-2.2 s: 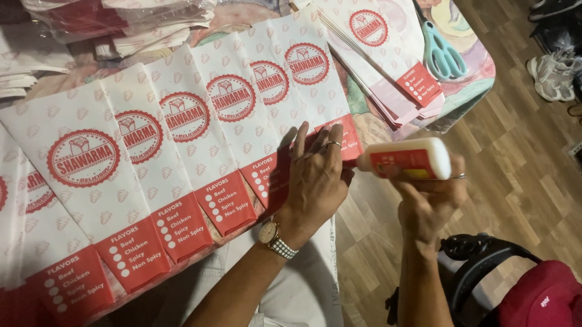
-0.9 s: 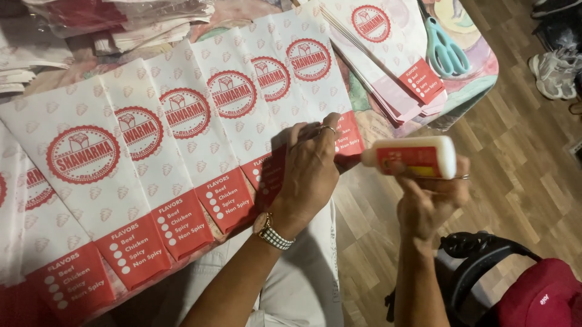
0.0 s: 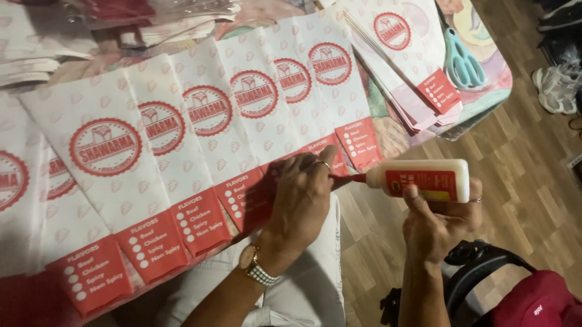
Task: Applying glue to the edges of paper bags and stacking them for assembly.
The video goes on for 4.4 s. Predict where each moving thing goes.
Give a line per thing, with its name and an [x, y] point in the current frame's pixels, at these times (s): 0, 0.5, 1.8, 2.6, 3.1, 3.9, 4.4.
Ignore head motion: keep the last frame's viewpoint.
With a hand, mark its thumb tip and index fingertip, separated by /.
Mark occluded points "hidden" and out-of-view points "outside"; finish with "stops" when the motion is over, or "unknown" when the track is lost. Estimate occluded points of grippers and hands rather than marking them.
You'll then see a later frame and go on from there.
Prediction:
white glue bottle with red label: [421, 180] [389, 189] [412, 203] [403, 200] [405, 199] [384, 200] [401, 195]
left hand: [325, 171]/[333, 143] [314, 191]/[325, 153] [336, 178]/[328, 149] [318, 182]/[325, 145] [313, 185]/[327, 152] [290, 190]/[288, 163] [310, 189]/[322, 151]
right hand: [414, 187]/[447, 189] [376, 199]/[415, 192] [399, 202]/[432, 203] [388, 201]/[422, 203] [390, 195]/[424, 195] [364, 198]/[400, 194] [376, 199]/[411, 196]

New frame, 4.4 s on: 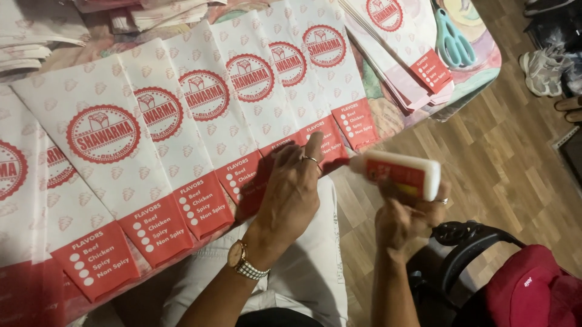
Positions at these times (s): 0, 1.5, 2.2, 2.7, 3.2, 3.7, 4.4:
white glue bottle with red label: [397, 174] [363, 197] [346, 215] [361, 213] [364, 207] [378, 206] [326, 224]
left hand: [309, 171]/[320, 132] [289, 193]/[280, 149] [279, 203]/[282, 154] [295, 177]/[280, 156] [273, 189]/[280, 154] [270, 190]/[282, 157] [251, 213]/[238, 176]
right hand: [373, 179]/[407, 174] [349, 206]/[386, 205] [333, 216]/[371, 220] [346, 217]/[382, 221] [350, 216]/[383, 216] [366, 214]/[405, 215] [309, 234]/[347, 229]

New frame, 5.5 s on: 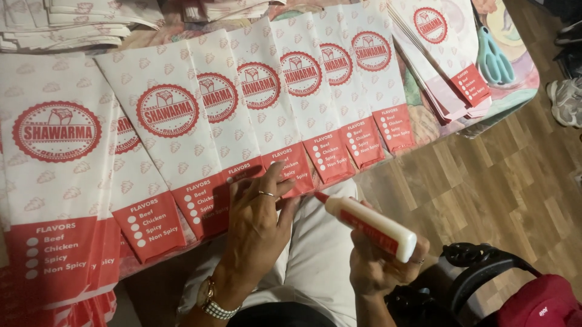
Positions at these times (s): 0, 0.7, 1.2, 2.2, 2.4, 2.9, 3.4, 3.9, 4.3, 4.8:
white glue bottle with red label: [372, 228] [362, 218] [372, 217] [313, 236] [308, 239] [325, 247] [301, 241] [310, 236] [333, 247] [252, 257]
left hand: [297, 195]/[284, 164] [274, 194]/[283, 164] [272, 194]/[285, 167] [239, 229]/[233, 182] [241, 228]/[232, 182] [250, 213]/[234, 182] [227, 214]/[231, 182] [220, 212]/[230, 182] [199, 221]/[187, 195] [186, 262]/[181, 196]
right hand: [356, 231]/[394, 239] [349, 229]/[383, 228] [370, 222]/[393, 226] [303, 251]/[350, 237] [295, 252]/[329, 237] [307, 254]/[350, 252] [294, 264]/[322, 239] [307, 257]/[343, 237] [319, 252]/[375, 252] [233, 274]/[248, 240]

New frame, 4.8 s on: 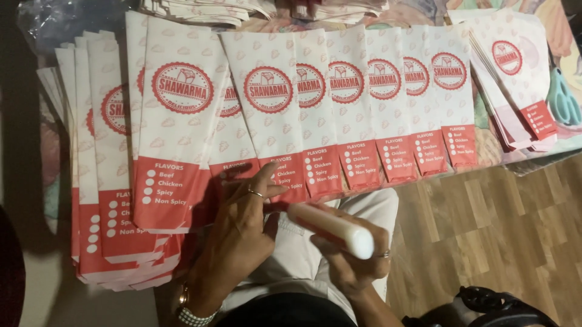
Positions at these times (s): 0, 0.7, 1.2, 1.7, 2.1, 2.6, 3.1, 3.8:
white glue bottle with red label: [332, 228] [343, 229] [342, 230] [349, 229] [354, 228] [334, 242] [276, 237] [297, 232]
left hand: [260, 225]/[275, 163] [269, 225]/[272, 165] [275, 204]/[271, 165] [260, 200]/[271, 167] [258, 201]/[273, 166] [241, 208]/[234, 167] [218, 235]/[225, 170] [218, 229]/[220, 168]
right hand: [313, 239]/[329, 212] [327, 239]/[358, 220] [322, 239]/[362, 223] [334, 234]/[359, 229] [342, 229]/[361, 236] [321, 246]/[343, 225] [262, 246]/[278, 218] [285, 241]/[309, 218]

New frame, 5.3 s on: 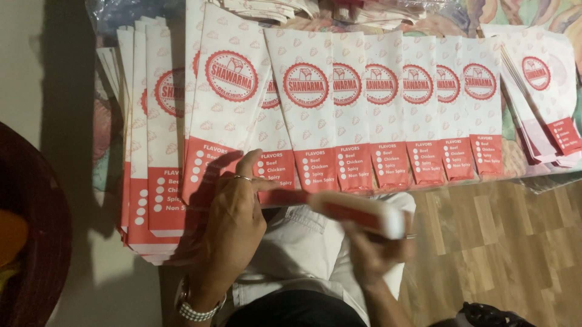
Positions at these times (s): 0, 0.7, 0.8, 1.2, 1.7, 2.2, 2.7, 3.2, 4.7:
white glue bottle with red label: [357, 213] [542, 213] [548, 194] [561, 146] stops
left hand: [249, 197]/[260, 156] [326, 154]/[342, 147] [384, 158]/[391, 151] [496, 175]/[510, 162] [495, 176]/[513, 160] [494, 176]/[495, 168] [483, 170]/[479, 173] [483, 169]/[492, 165] [481, 170]/[492, 164]
right hand: [351, 223]/[372, 208] [532, 206]/[546, 210] [541, 191]/[564, 188] [564, 154]/[581, 140] [522, 180]/[528, 161] [534, 175]/[528, 172] [525, 167]/[524, 169] [500, 164]/[520, 156] [516, 166]/[525, 159]

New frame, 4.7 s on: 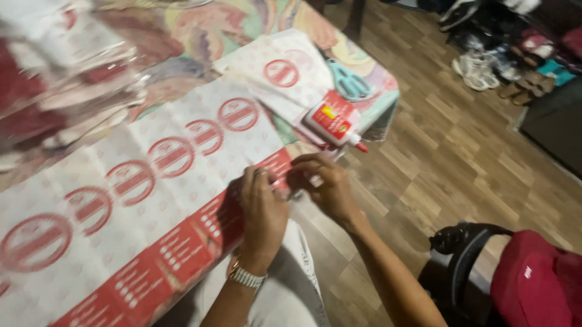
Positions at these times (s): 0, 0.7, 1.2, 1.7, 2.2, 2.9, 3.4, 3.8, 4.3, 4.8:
left hand: [277, 190]/[276, 183] [255, 217]/[252, 206] [256, 217]/[256, 215] [255, 215]/[253, 220] [249, 222]/[243, 216] [252, 219]/[249, 216] [220, 250]/[214, 242] [220, 250]/[214, 250] [222, 244]/[218, 252] [219, 249]/[211, 249]
right hand: [294, 174]/[290, 168] [277, 213]/[262, 209] [272, 213]/[262, 206] [259, 207]/[265, 206] [256, 202]/[262, 192] [270, 193]/[263, 190] [237, 247]/[231, 235] [237, 243]/[230, 240] [227, 235]/[234, 238] [227, 229]/[230, 226]

